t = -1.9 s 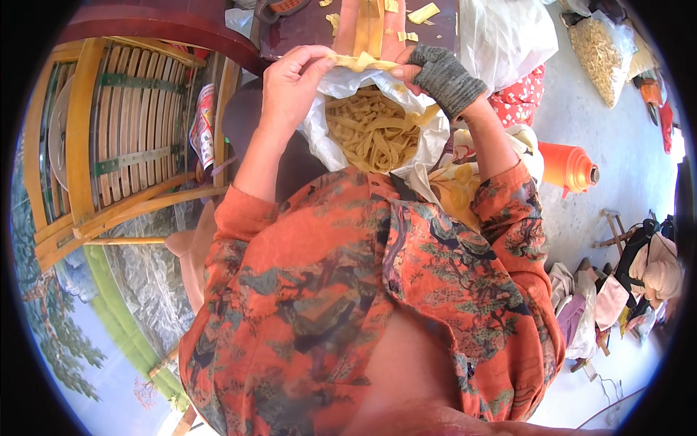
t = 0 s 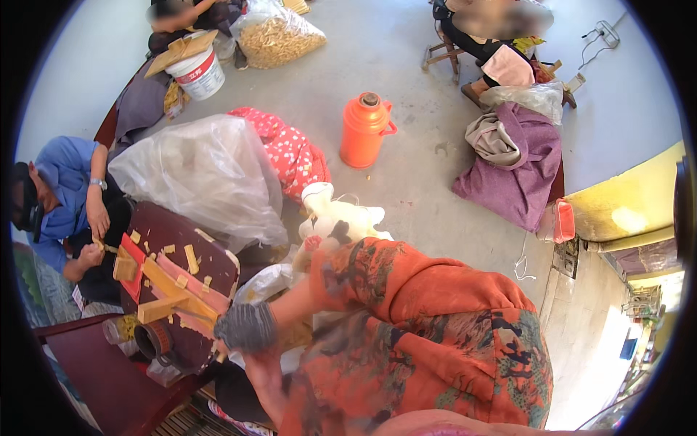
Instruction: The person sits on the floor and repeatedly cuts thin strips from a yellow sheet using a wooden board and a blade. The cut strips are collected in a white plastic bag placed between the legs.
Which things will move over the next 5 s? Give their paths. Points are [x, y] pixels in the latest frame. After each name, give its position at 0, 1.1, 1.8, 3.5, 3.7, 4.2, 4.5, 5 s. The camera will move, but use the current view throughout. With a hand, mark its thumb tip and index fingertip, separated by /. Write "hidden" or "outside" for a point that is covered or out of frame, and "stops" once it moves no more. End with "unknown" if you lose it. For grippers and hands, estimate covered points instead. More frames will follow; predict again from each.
yellow tofu skin strip: [221, 353] [228, 352] [222, 353] [248, 350] [246, 353] [205, 326] [199, 313] [214, 300]
left hand: [243, 347]/[252, 332] [224, 359]/[218, 347] [218, 358]/[214, 349] [245, 353]/[238, 344] [243, 362]/[235, 356] [207, 332]/[205, 325] [195, 323]/[197, 317] [204, 317]/[202, 313]
right hand: [227, 327]/[223, 319] [226, 346]/[224, 339] [226, 345]/[225, 337] [246, 352]/[261, 353] [249, 362]/[267, 361] [217, 325]/[219, 311] [207, 304]/[212, 300] [223, 286]/[222, 283]

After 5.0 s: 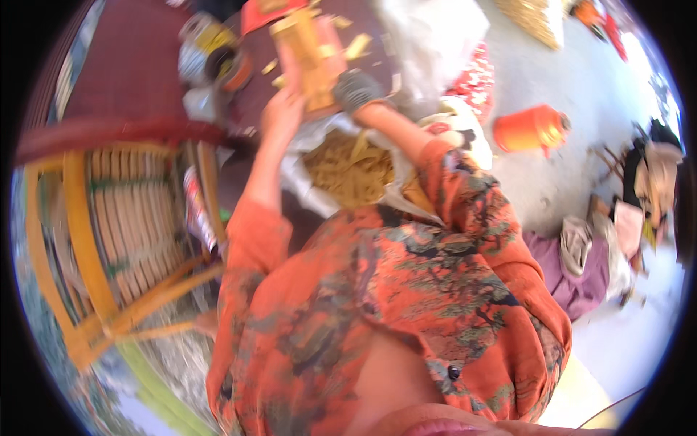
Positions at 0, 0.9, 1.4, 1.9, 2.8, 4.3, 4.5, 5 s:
yellow tofu skin strip: [318, 96] [304, 133] [298, 146] [309, 143] [323, 143] [296, 113] [301, 138] [308, 150]
left hand: [297, 98]/[294, 95] [309, 144]/[320, 137] [291, 145]/[299, 123] [307, 140]/[312, 135] [322, 154]/[318, 150] [297, 128]/[317, 116] [292, 133]/[312, 133] [277, 124]/[287, 129]
right hand: [339, 95]/[338, 92] [306, 159]/[314, 160] [302, 148]/[306, 151] [317, 157]/[325, 146] [321, 134]/[333, 133] [308, 129]/[319, 143] [310, 162]/[315, 161] [336, 161]/[330, 143]

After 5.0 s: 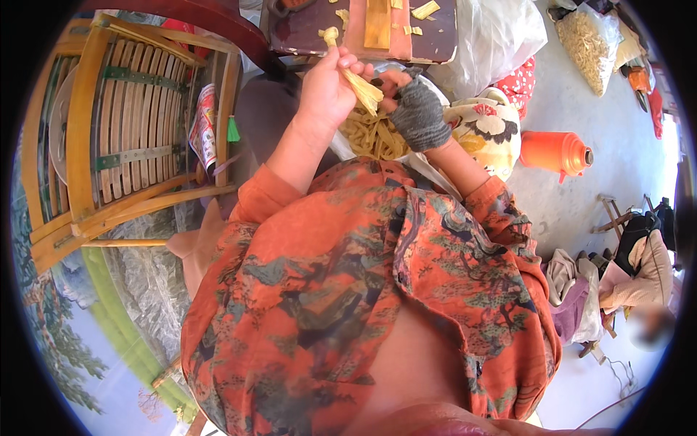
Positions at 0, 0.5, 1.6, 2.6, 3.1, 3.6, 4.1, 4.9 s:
yellow tofu skin strip: [355, 81] [369, 57] [369, 72] [361, 94] [369, 103] [369, 46] [379, 21] [418, 66]
left hand: [333, 46]/[343, 54] [369, 68]/[382, 65] [369, 77]/[365, 81] [339, 83]/[332, 98] [354, 101]/[364, 87] [358, 49]/[364, 44] [363, 20]/[364, 25] [341, 50]/[349, 48]
right hand: [380, 100]/[381, 81] [383, 82]/[377, 70] [369, 92]/[366, 75] [368, 115]/[368, 101] [371, 119]/[373, 113] [384, 54]/[390, 58] [390, 30]/[397, 23] [418, 55]/[419, 58]

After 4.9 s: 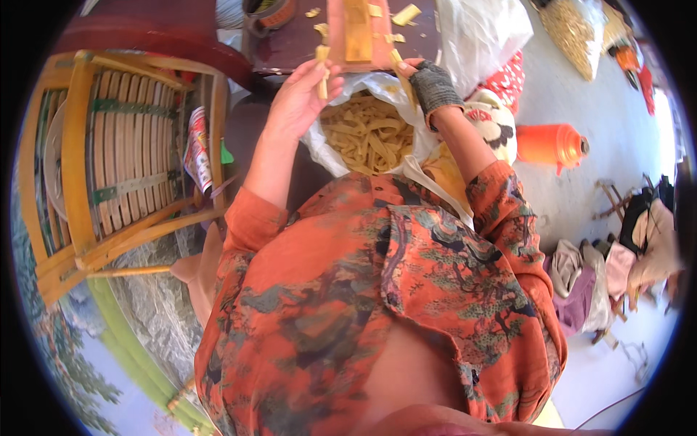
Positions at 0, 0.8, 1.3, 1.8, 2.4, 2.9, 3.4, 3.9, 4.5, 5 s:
yellow tofu skin strip: [402, 74] [341, 111] hidden hidden hidden hidden hidden hidden hidden hidden
long yellow tofu skin strip: hidden hidden hidden [375, 147] [392, 184] [385, 175] [346, 81] [373, 70] [350, 89] [351, 88]
left hand: [320, 67]/[329, 64] [359, 177]/[351, 174] [359, 178]/[350, 177] [363, 150]/[364, 152] [287, 99]/[298, 102] [243, 73]/[270, 75] [329, 71]/[349, 66] [317, 63]/[346, 57] [352, 90]/[367, 88] [335, 82]/[338, 66]
right hand: [401, 63]/[402, 66] [356, 91]/[352, 95] [375, 124]/[372, 115] [371, 139]/[377, 139] [447, 246]/[443, 230] [446, 194]/[432, 163] [345, 117]/[341, 93] [372, 68]/[369, 55] [351, 88]/[352, 89] [356, 71]/[355, 81]

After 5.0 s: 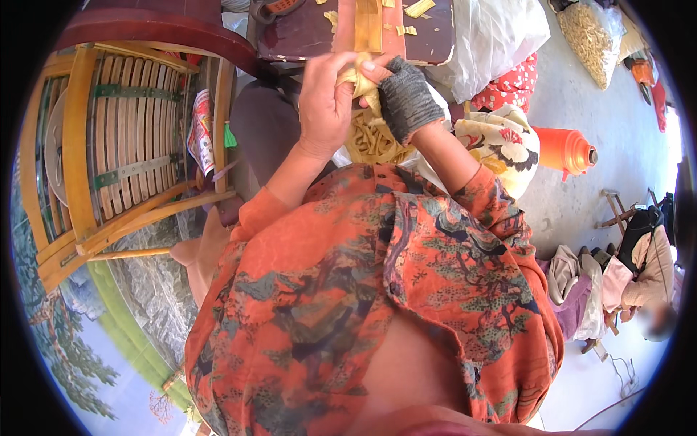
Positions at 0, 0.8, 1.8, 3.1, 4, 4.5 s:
long yellow tofu skin strip: [362, 81] [356, 87] [367, 88] [367, 18] [360, 77] [358, 84]
left hand: [346, 74]/[350, 57] [348, 73]/[350, 65] [362, 99]/[367, 70] [348, 20]/[345, 22] [345, 74]/[359, 76] [337, 69]/[343, 59]
right hand: [367, 64]/[366, 74] [364, 87]/[363, 97] [369, 89]/[379, 89] [384, 20]/[384, 18] [357, 85]/[351, 86] [359, 64]/[352, 84]

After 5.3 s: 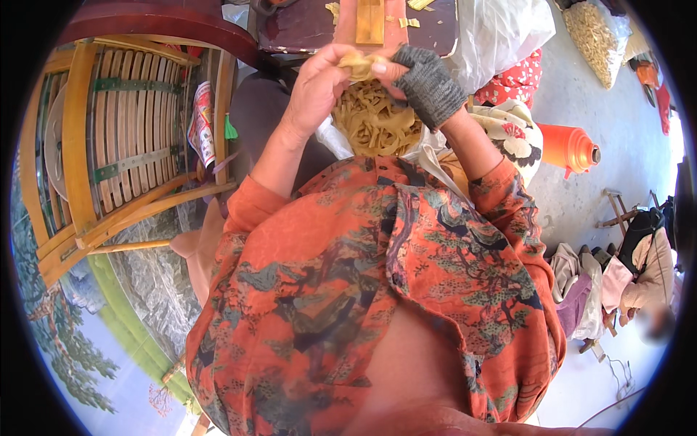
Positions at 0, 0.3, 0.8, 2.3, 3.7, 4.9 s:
long yellow tofu skin strip: [358, 65] [358, 58] [419, 46] [370, 9] [365, 63] [376, 55]
left hand: [350, 63]/[360, 54] [349, 59]/[353, 56] [298, 42]/[291, 33] [351, 9]/[357, 8] [354, 81]/[367, 70] [368, 58]/[372, 55]
right hand: [375, 65]/[373, 71] [365, 60]/[363, 70] [431, 39]/[435, 48] [383, 13]/[391, 10] [367, 60]/[368, 61] [384, 53]/[386, 59]

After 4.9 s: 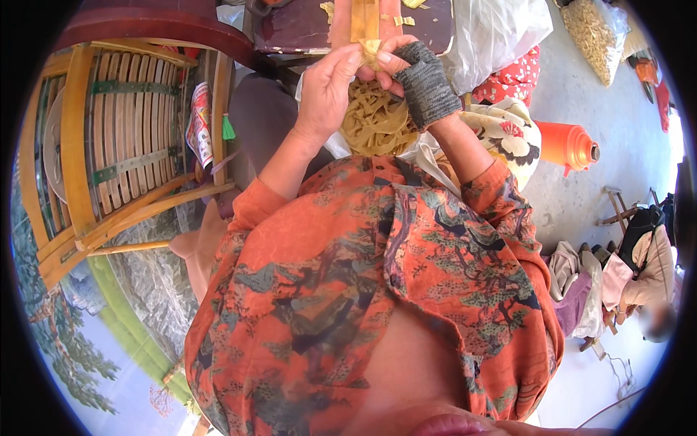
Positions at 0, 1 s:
long yellow tofu skin strip: [370, 53] [363, 86]
left hand: [362, 57]/[366, 54] [349, 82]/[358, 69]
right hand: [378, 52]/[381, 58] [364, 80]/[364, 97]

